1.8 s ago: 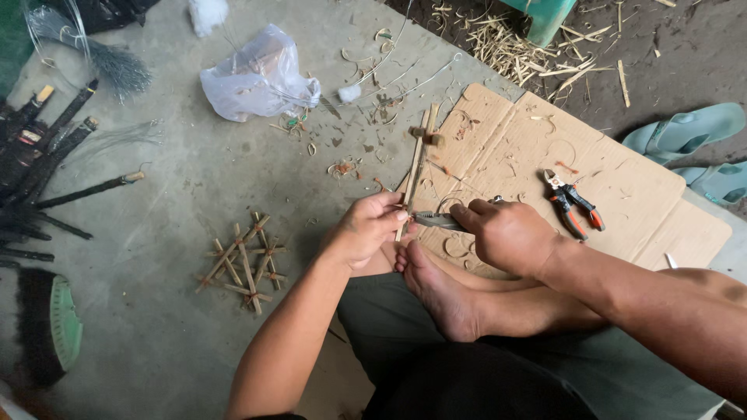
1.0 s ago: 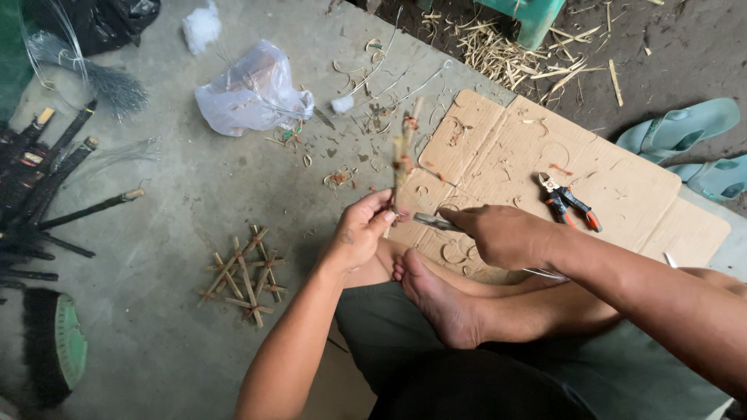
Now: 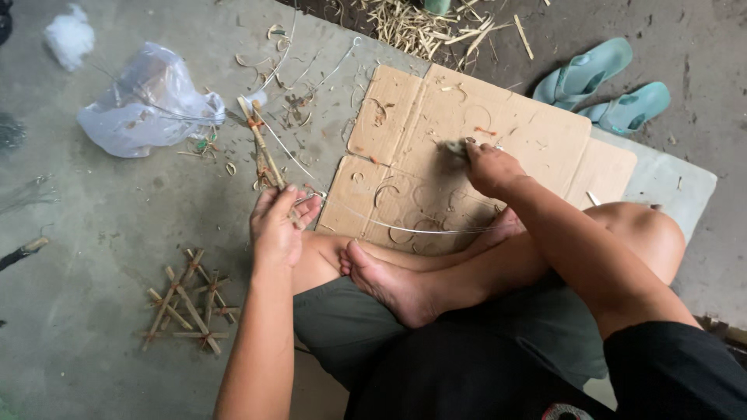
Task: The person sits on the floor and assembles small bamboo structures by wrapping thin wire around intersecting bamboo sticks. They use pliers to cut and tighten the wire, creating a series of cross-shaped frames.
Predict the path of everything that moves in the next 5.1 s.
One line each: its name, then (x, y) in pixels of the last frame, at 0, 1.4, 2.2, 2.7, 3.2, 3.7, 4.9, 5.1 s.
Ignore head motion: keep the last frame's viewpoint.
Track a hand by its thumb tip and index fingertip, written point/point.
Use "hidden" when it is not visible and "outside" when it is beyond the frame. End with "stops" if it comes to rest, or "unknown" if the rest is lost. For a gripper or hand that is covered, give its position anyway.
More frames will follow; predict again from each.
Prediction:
triangular bamboo stick frame: (264, 152) (289, 167) (312, 153) (288, 154) (255, 154) (336, 224) (351, 255) (338, 243)
grey pliers with orange-tipped handles: (461, 152) (479, 165) stops
long thin wire with looped end: (379, 222) (420, 184) (346, 202) (474, 163) (532, 72) outside (306, 72) (295, 99)
left hand: (291, 189)/(289, 190) (285, 210)/(292, 203) (324, 199)/(326, 200) (294, 199)/(297, 200) (259, 188)/(273, 183) (299, 170)/(322, 172) (294, 146)/(292, 110) (300, 90)/(256, 9)
right hand: (465, 162)/(471, 146) (479, 152)/(475, 138) (358, 223)/(354, 206) (398, 233)/(395, 218) (546, 48)/(519, 42) outside (330, 92)/(309, 92) (295, 93)/(285, 74)

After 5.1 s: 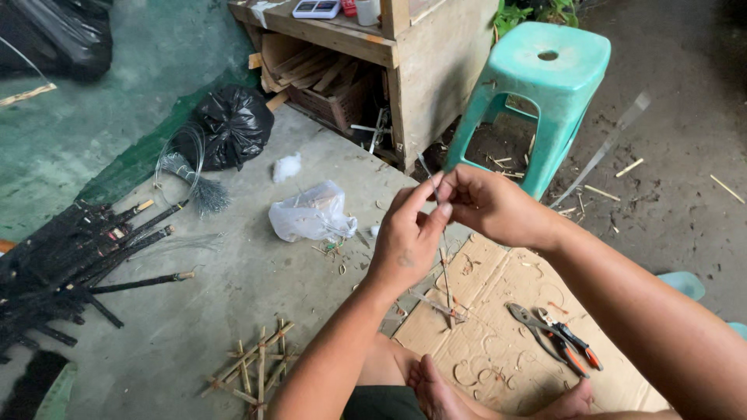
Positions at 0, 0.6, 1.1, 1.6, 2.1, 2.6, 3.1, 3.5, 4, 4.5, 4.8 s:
triangular bamboo stick frame: (434, 297) (437, 315) (460, 311) (456, 308) (446, 309) (440, 318) (445, 315) (453, 297) (467, 312) (443, 312) (423, 295)
long thin wire with looped end: (441, 210) (422, 137) (447, 154) (446, 153) (440, 166) (444, 165) (447, 171) (451, 169) (450, 180) stops
left hand: (449, 204)/(441, 173) (415, 100)/(418, 105) (449, 131)/(455, 132) (456, 160)/(458, 131) (451, 159)/(461, 143) (446, 154)/(459, 143) (449, 157)/(460, 145) (454, 164)/(459, 146) (442, 158)/(457, 145) (446, 164)/(458, 162) (444, 162)/(456, 159)
right hand: (440, 209)/(439, 200) (445, 277)/(444, 265) (461, 197)/(453, 194) (466, 189)/(453, 179) (458, 202)/(446, 190) (448, 198)/(460, 194) (462, 198)/(468, 189) (474, 196)/(479, 184) (477, 229)/(461, 216) (451, 248)/(446, 230) (433, 237)/(439, 223)

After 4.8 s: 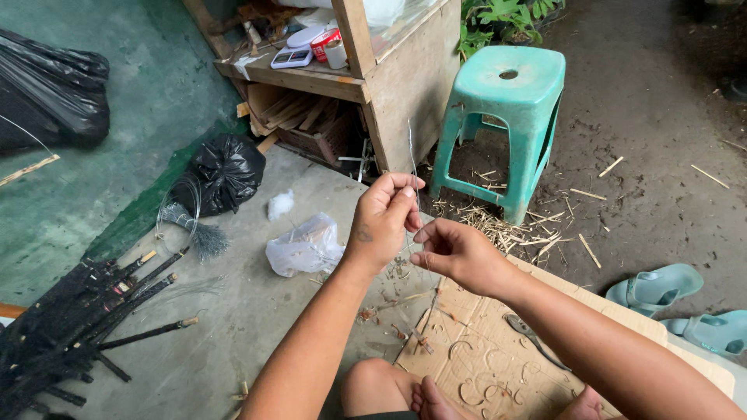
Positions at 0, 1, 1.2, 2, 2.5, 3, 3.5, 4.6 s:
triangular bamboo stick frame: (409, 317) (441, 325) (445, 326) (449, 336) (456, 332) (448, 296) (448, 314) (457, 320)
long thin wire with looped end: (417, 204) (417, 209) (412, 209) (399, 191) (388, 189) (423, 195) (417, 203) (409, 207)
left hand: (410, 189)/(421, 186) (419, 203)/(423, 193) (411, 193)/(416, 179) (402, 150)/(406, 141) (393, 166)/(397, 158) (428, 202)/(434, 194) (417, 188)/(427, 178) (407, 180)/(411, 168)
right hand: (415, 261)/(419, 246) (441, 238)/(430, 234) (443, 247)/(432, 252) (421, 302)/(402, 297) (421, 292)/(415, 287) (431, 263)/(430, 261) (414, 287)/(392, 278) (428, 244)/(422, 249)

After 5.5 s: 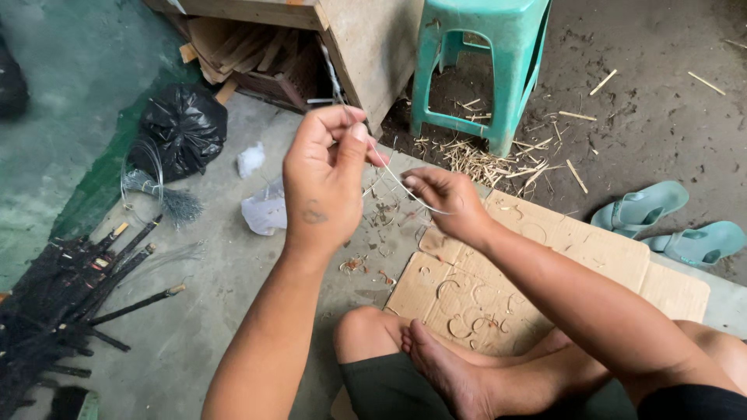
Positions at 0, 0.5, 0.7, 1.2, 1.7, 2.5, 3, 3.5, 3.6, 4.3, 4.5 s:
triangular bamboo stick frame: (441, 239) (413, 263) (419, 265) (367, 260) (374, 273) (410, 219) (389, 228) (366, 257) (367, 257) (364, 259) (373, 253)
long thin wire with looped end: (385, 169) (306, 158) (331, 172) (287, 238) (242, 247) (270, 307) (381, 383) (393, 374) (397, 386) (384, 403) (364, 393)
left hand: (361, 125)/(363, 115) (265, 122)/(265, 119) (312, 144)/(312, 139) (245, 196)/(240, 196) (213, 215)/(208, 220) (180, 313)/(160, 310) (418, 258)/(407, 255) (408, 247)/(413, 251) (411, 250)/(416, 258) (413, 257)/(418, 269) (413, 255)/(420, 271)
right hand: (411, 183)/(405, 177) (439, 178)/(434, 173) (423, 197)/(415, 189) (457, 254)/(452, 245) (396, 299)/(400, 292) (457, 237)/(445, 227) (447, 238)/(432, 218) (447, 247)/(458, 207) (467, 246)/(477, 215) (453, 260)/(452, 251) (446, 274)/(436, 276)

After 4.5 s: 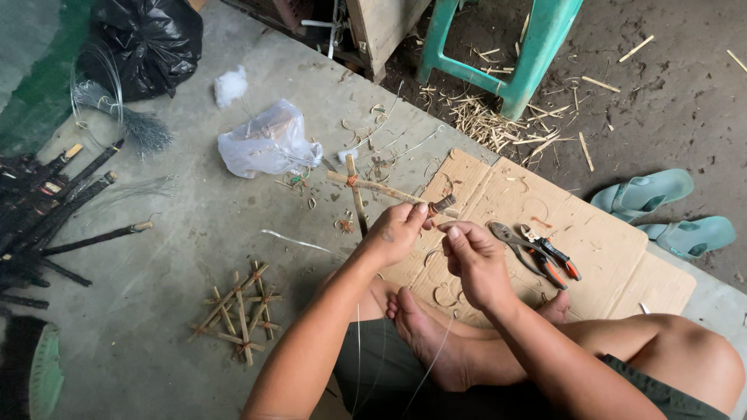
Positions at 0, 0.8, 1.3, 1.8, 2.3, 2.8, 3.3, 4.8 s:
triangular bamboo stick frame: (379, 198) (398, 216) (402, 214) (398, 202) (396, 204) (397, 209) (385, 201) (388, 212)
long thin wire with looped end: (358, 338) (344, 342) (337, 305) (313, 266) (313, 243) (314, 246) (352, 333) (362, 314)
left hand: (423, 206)/(426, 223) (426, 231)/(427, 248) (435, 240)/(431, 249) (438, 236)/(430, 237) (432, 231)/(422, 238) (434, 251)/(420, 253) (417, 240)/(406, 241) (423, 239)/(416, 251)
right hand: (457, 232)/(446, 232) (435, 245)/(434, 242) (440, 246)/(438, 248) (443, 249)/(442, 255) (447, 255)/(440, 256) (450, 247)/(445, 248) (448, 224)/(447, 229) (429, 244)/(423, 242)

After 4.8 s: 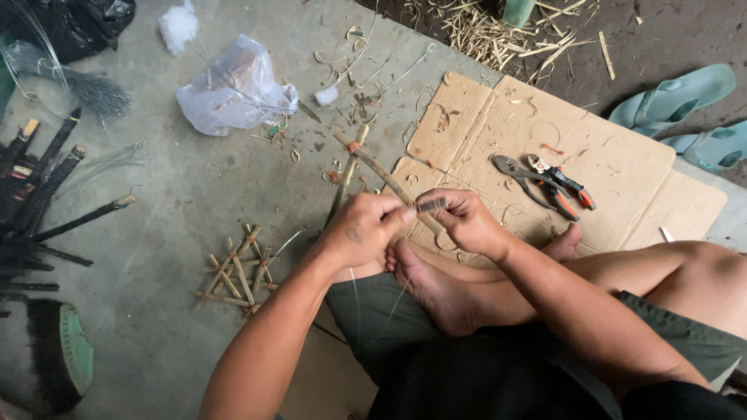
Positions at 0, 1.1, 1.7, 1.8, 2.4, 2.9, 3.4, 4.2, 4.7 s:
triangular bamboo stick frame: (371, 181) (340, 179) (334, 163) (331, 156) (342, 244) (368, 269) (379, 285) (380, 275) (377, 284)
long thin wire with looped end: (355, 297) (317, 300) (330, 296) (326, 294) hidden hidden hidden hidden hidden
left hand: (412, 212)/(407, 224) (396, 177)/(385, 184) (379, 162)/(372, 143) (384, 163)/(370, 136) (289, 217)/(291, 175) (360, 205)/(373, 201) (368, 214)/(385, 211) (367, 190)/(377, 203) (368, 198)/(383, 205)
right hand: (424, 209)/(417, 208) (409, 191)/(408, 174) (394, 155)/(405, 142) (396, 153)/(408, 135) (397, 183)/(378, 163) (393, 233)/(389, 216) (402, 217)/(391, 212) (411, 213)/(388, 194) (417, 216)/(399, 204)

